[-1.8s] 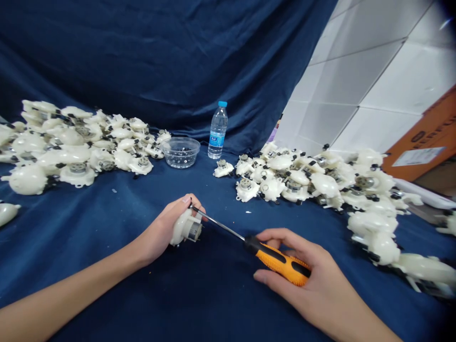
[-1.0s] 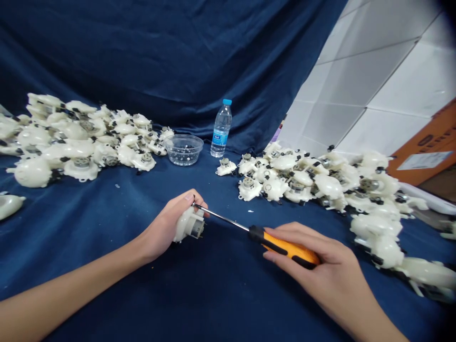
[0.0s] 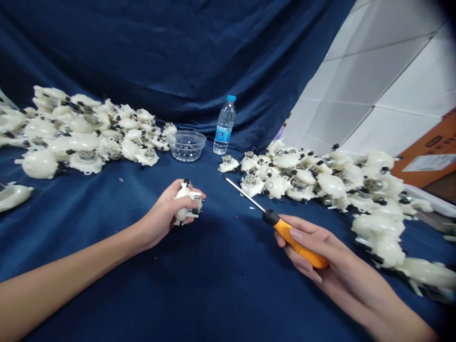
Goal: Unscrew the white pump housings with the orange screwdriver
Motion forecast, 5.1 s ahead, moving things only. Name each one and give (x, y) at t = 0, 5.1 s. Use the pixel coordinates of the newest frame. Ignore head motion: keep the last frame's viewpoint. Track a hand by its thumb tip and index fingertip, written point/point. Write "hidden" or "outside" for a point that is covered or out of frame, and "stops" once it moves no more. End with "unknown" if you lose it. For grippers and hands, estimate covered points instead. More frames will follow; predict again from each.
white pump housing: (187, 203) (184, 218)
left hand: (203, 201)/(195, 189) (195, 208)/(197, 203)

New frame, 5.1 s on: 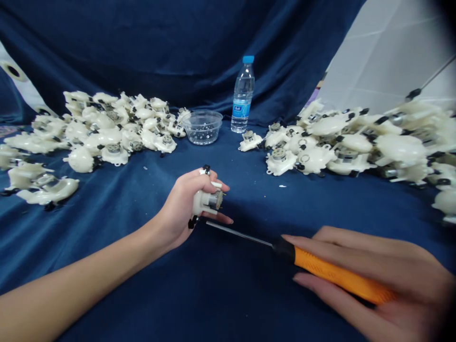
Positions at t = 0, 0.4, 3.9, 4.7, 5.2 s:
orange and black screwdriver: hidden (303, 263) (352, 224) (379, 246) (357, 218)
white pump housing: hidden hidden outside outside (234, 197)
left hand: (217, 188)/(219, 182) (219, 189)/(219, 186) outside unknown

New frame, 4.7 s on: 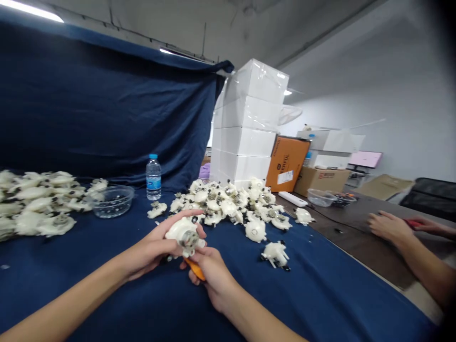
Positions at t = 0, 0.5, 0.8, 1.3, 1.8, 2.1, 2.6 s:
orange and black screwdriver: (194, 267) (173, 254) (171, 263) (165, 272) (165, 273) (155, 285) (155, 289)
white pump housing: (184, 236) (105, 264) (95, 272) (88, 274) (85, 275) (86, 277) (80, 283)
left hand: (182, 254)/(202, 213) (95, 282)/(127, 242) (101, 253)/(119, 244) (102, 244)/(107, 249) (102, 245)/(104, 251) (101, 247)/(113, 252) (94, 263)/(109, 266)
right hand: (184, 250)/(180, 255) (168, 251)/(168, 253) (163, 264)/(166, 260) (156, 274)/(162, 271) (156, 274)/(162, 273) (149, 274)/(148, 303) (153, 280)/(151, 285)

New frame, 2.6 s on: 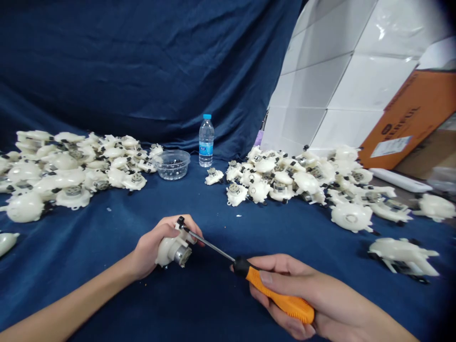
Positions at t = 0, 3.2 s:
left hand: (182, 230)/(196, 236) (195, 220)/(191, 224)
right hand: (255, 268)/(243, 267) (258, 280)/(254, 258)

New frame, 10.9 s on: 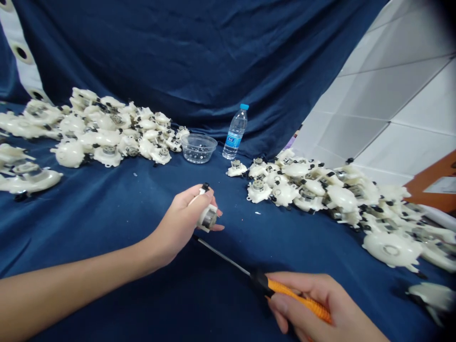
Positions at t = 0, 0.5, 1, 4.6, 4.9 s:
orange and black screwdriver: hidden (280, 291) (270, 290) (327, 273) (318, 254)
white pump housing: (436, 302) (436, 302) (436, 302) outside (316, 255)
left hand: (217, 190)/(218, 204) (217, 190)/(216, 205) (215, 192)/(215, 205) outside (365, 269)/(310, 213)

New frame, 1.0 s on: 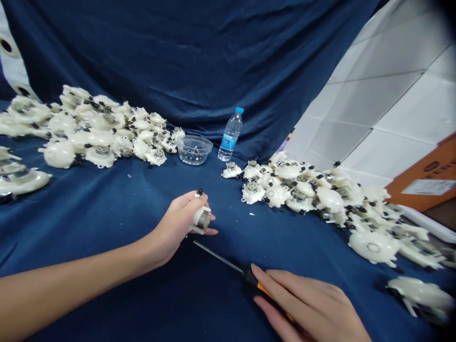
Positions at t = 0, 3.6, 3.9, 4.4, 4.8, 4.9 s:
orange and black screwdriver: (262, 287) (315, 269) (307, 252) (315, 250) stops
white pump housing: (422, 296) outside (309, 255) (249, 225) (242, 222) (242, 222)
left hand: (210, 194)/(209, 206) outside/(441, 239) (345, 264)/(299, 213) (273, 227)/(259, 209) (265, 226)/(258, 213) (263, 224)/(258, 213)
right hand: (270, 294)/(251, 272) (298, 262)/(299, 243) (304, 246)/(301, 243) (312, 249)/(298, 235) stops

